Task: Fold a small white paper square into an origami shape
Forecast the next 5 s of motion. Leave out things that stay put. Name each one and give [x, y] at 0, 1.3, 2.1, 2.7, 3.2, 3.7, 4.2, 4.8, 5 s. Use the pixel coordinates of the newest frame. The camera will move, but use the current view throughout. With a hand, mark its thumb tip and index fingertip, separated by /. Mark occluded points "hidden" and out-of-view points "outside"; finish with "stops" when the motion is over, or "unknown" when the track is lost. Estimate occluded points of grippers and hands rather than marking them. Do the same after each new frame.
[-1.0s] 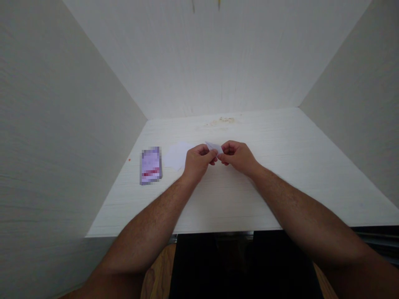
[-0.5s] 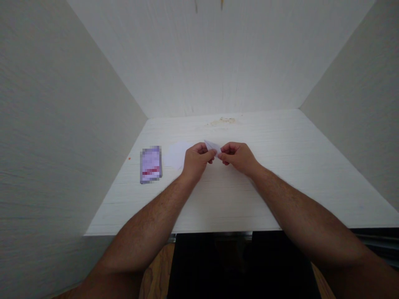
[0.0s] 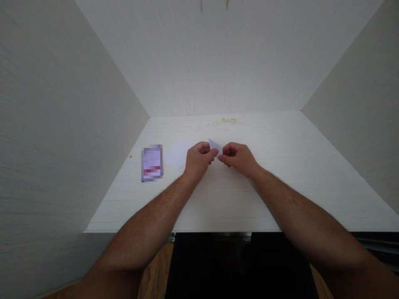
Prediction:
left hand: [219, 150]/[215, 149] [223, 156]/[221, 155] [222, 159]/[221, 156] [221, 158]/[221, 156] [223, 154]/[220, 156] [220, 150]/[220, 156] stops
right hand: [218, 157]/[222, 155] [220, 151]/[223, 149] [221, 150]/[224, 151] [222, 149]/[223, 149] [223, 148]/[227, 149] [227, 140]/[225, 146] [228, 139]/[226, 146] [228, 145]/[226, 148] [228, 144]/[228, 151]

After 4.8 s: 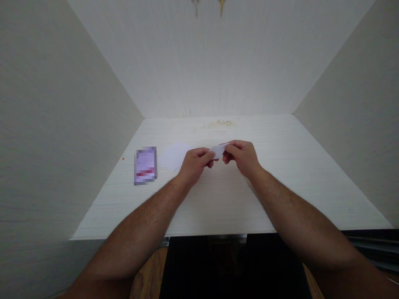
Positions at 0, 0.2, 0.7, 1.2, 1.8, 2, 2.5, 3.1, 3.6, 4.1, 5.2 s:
right hand: [224, 147]/[222, 150] [224, 146]/[224, 153] [225, 147]/[226, 152] [225, 146]/[224, 151] [224, 146]/[224, 150] [225, 147]/[225, 151] [223, 149]/[223, 152] [219, 151]/[222, 152] [223, 146]/[219, 149] [221, 148]/[223, 150] [218, 152]/[223, 154]

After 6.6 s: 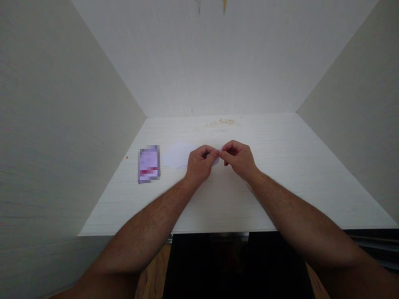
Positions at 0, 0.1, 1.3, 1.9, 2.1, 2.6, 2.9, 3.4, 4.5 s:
right hand: [218, 153]/[224, 154] [218, 152]/[223, 154] [219, 147]/[223, 151] [220, 147]/[220, 145] [221, 147]/[221, 144] [221, 146]/[223, 148] [221, 145]/[223, 147] [223, 146]/[223, 145] [225, 143]/[225, 149]

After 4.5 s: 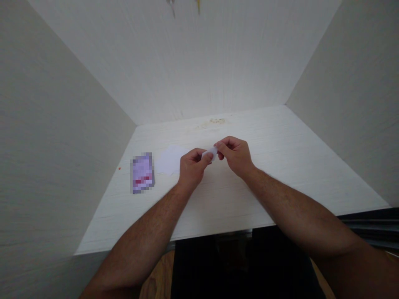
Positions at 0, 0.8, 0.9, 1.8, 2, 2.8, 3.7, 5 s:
right hand: [215, 143]/[217, 150] [211, 148]/[217, 153] [212, 146]/[217, 153] [215, 143]/[221, 153] [225, 133]/[222, 146] [216, 146]/[217, 146] [217, 146]/[220, 149] [219, 153]/[226, 131]

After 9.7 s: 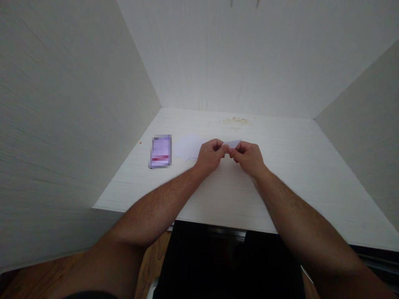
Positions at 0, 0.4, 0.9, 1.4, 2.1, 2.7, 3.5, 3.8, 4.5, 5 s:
left hand: [229, 146]/[226, 152] [229, 145]/[226, 151] [228, 145]/[225, 146] [226, 146]/[229, 145] [223, 141]/[225, 143] stops
right hand: [227, 149]/[233, 156] [227, 150]/[234, 155] [230, 150]/[236, 154] [227, 151]/[229, 152] [228, 152]/[228, 143] [225, 153]/[228, 145] [226, 153]/[230, 146] [226, 152]/[232, 145] stops

